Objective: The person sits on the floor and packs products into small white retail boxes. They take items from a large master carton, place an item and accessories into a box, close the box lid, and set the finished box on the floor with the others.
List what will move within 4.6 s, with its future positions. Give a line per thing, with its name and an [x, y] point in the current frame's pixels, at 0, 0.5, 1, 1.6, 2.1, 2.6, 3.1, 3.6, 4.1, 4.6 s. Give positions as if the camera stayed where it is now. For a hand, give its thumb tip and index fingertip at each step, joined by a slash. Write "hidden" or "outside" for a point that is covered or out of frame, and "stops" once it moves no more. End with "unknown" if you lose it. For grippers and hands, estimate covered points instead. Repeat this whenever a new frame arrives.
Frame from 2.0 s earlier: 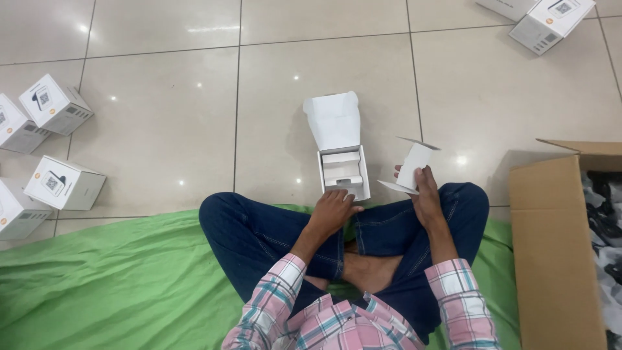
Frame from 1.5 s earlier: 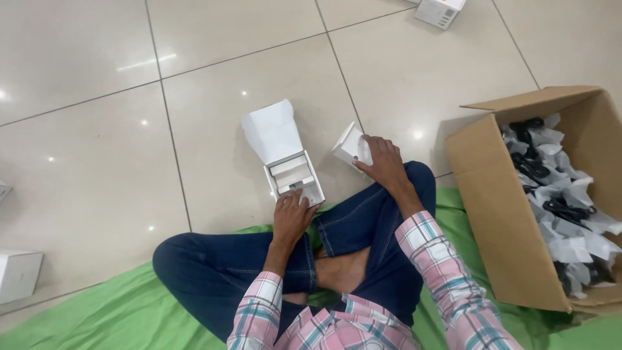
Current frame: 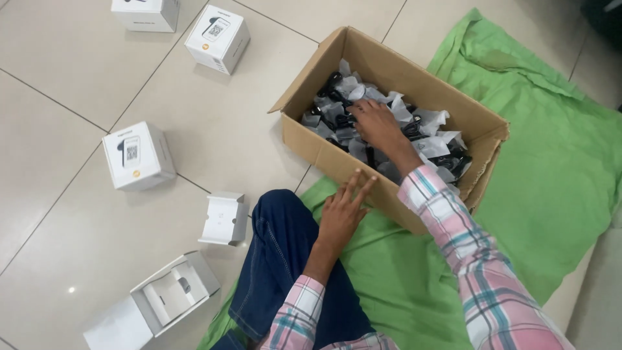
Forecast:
coiled black cable: hidden hidden [377, 110] [384, 123] [380, 118] [395, 125] [416, 116] [356, 138] [153, 322] [140, 341]
small accessory in translucent white wrap: hidden hidden hidden hidden hidden hidden [369, 108] [204, 294] [212, 310] outside
white retail box with hinged lid: [138, 156] [138, 156] [139, 169] [174, 128] stops
left hand: [368, 211]/[373, 178] [247, 230]/[230, 217] [153, 195]/[138, 188] [178, 264]/[152, 273] [206, 297]/[191, 287] [355, 131]/[366, 116] [372, 119]/[365, 104] [213, 292]/[197, 283] [227, 311]/[217, 306] [196, 345]/[191, 341]
right hand: [356, 124]/[349, 109] [351, 127]/[348, 116] [369, 113]/[377, 104] [376, 128]/[379, 115] [372, 132]/[379, 112] [387, 131]/[388, 117] [408, 114]/[405, 114] [360, 137]/[352, 109] [169, 310]/[152, 299] [163, 324]/[148, 322]

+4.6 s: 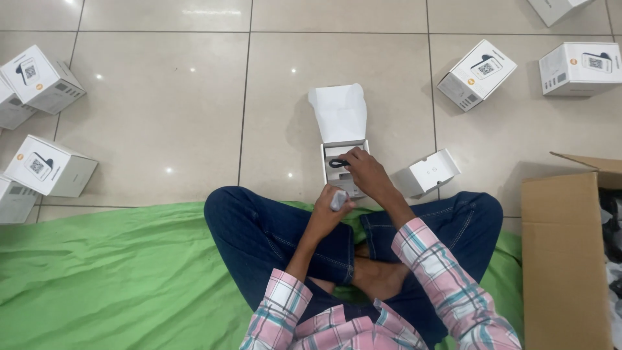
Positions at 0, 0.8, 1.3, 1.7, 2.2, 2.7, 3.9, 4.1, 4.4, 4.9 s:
small accessory in translucent white wrap: [338, 200] [342, 217] [351, 228] [357, 223] [350, 216] [351, 178] [343, 164] stops
left hand: [355, 204]/[346, 198] [345, 207]/[341, 182] [343, 221]/[339, 194] [356, 220]/[359, 204] [349, 219]/[331, 189] [349, 197]/[339, 185] [362, 201]/[348, 187] [361, 200]/[349, 184] [363, 202]/[347, 189] [368, 200]/[361, 189]
right hand: [347, 169]/[341, 157] [350, 209]/[344, 186] [360, 235]/[362, 223] [356, 233]/[362, 218] [348, 231]/[354, 197] [351, 187]/[353, 165] [345, 168]/[348, 161] [347, 168]/[349, 162] [365, 166]/[366, 154] [433, 169]/[447, 167]

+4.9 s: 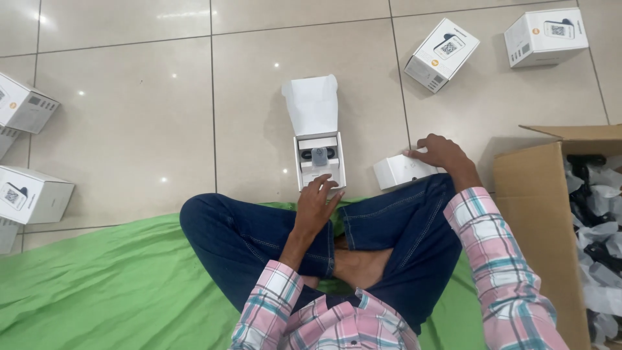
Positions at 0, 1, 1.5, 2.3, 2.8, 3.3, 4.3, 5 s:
white retail box with hinged lid: [319, 160] [319, 160] [319, 160] [319, 160] [319, 160] [319, 160] [330, 185] [332, 181]
white folded cardboard insert: [403, 169] [318, 161] [317, 160] [332, 152] [332, 153] [334, 149] [334, 169] [334, 172]
left hand: [341, 194]/[334, 184] [290, 150]/[297, 152] [292, 146]/[297, 152] [312, 132]/[319, 136] [311, 131]/[320, 136] [317, 136]/[305, 126] [309, 153]/[314, 154] [315, 154]/[311, 145]
right hand: [405, 156]/[419, 152] [336, 145]/[334, 150] [334, 148]/[335, 145] [353, 137]/[350, 144] [348, 137]/[350, 142] [343, 147]/[352, 128] [337, 184]/[326, 169] [358, 157]/[382, 132]

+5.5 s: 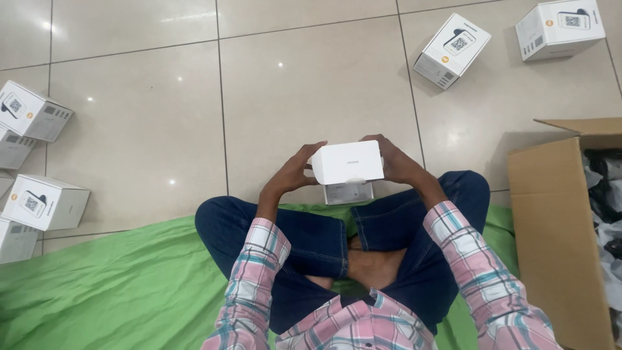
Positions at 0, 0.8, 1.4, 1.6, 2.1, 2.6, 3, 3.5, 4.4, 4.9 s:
white retail box with hinged lid: [347, 171] [347, 167] [353, 166] [337, 158] [325, 148] [326, 142] [326, 133] [185, 146] [22, 180] [22, 180]
white retail box with hinged lid: [452, 51] [452, 51] [452, 51] [452, 51] [452, 51] [452, 51] [452, 51] [452, 51] [452, 51] [438, 49]
left hand: [323, 185]/[327, 142] [324, 179]/[330, 143] [351, 204]/[337, 174] [340, 180]/[320, 154] [323, 166]/[314, 163] [322, 172]/[310, 159] [324, 161]/[335, 139] [227, 165]/[219, 150] [317, 187]/[312, 168] [319, 198]/[327, 169]
right hand: [364, 183]/[363, 142] [368, 171]/[359, 136] [382, 170]/[379, 151] [360, 168]/[366, 152] [347, 167]/[363, 161] [352, 176]/[363, 152] [359, 160]/[352, 141] [252, 171]/[234, 145] [388, 146]/[385, 135] [438, 52]/[459, 30]

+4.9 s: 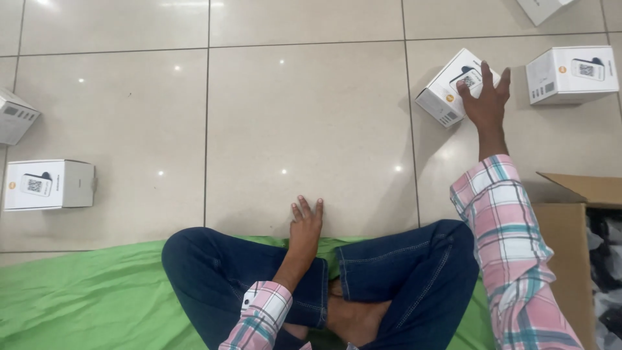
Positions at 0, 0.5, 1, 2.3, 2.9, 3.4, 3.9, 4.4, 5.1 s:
white retail box with hinged lid: [457, 87] [349, 146] [316, 195] [323, 209] [327, 213] [330, 199] [326, 178] [323, 176] [323, 192]
left hand: [306, 228]/[318, 198] [305, 229]/[316, 199] [299, 212]/[285, 205] [301, 207]/[293, 197] [297, 184]/[291, 177] [323, 168]/[320, 153] [311, 154]/[319, 138] [310, 150]/[318, 135] [319, 160]/[320, 149]
right hand: [456, 87]/[482, 65] [337, 156]/[347, 128] [337, 203]/[362, 181] [327, 238]/[329, 235] [363, 216]/[363, 206] [351, 213]/[346, 209] [350, 201]/[346, 195] [343, 193]/[336, 191] [346, 204]/[336, 203]

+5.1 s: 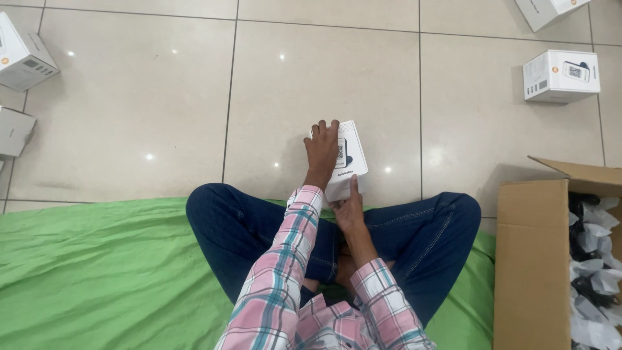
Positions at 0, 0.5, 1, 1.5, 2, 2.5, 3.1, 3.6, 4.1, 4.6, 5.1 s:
white retail box with hinged lid: [340, 156] [342, 165] [344, 159] [345, 172] [338, 172] [335, 173] [338, 171] [335, 182] [339, 189] [342, 192] [347, 184]
white folded cardboard insert: hidden hidden hidden hidden [338, 163] [338, 163] [338, 163] [333, 173] [338, 186] [362, 165] [410, 168]
white retail box with hinged lid: hidden hidden hidden hidden [459, 2] [459, 2] [372, 7] [400, 13] stops
left hand: [331, 135]/[333, 123] [315, 143]/[326, 122] [330, 177]/[335, 157] [330, 163]/[325, 159] [322, 65]/[319, 77] [308, 92]/[301, 88] [347, 63]/[341, 62] [326, 200]/[318, 170] [330, 206]/[311, 171] [333, 210]/[320, 179] [361, 223]/[347, 210]
right hand: [355, 176]/[343, 178] [351, 204]/[347, 204] [342, 189]/[344, 170] [318, 198]/[334, 173] [319, 202]/[330, 177] [317, 206]/[328, 177] [319, 201]/[329, 173] [342, 189]/[337, 160] [340, 200]/[343, 177] [373, 158]/[369, 160] [417, 177]/[419, 170]

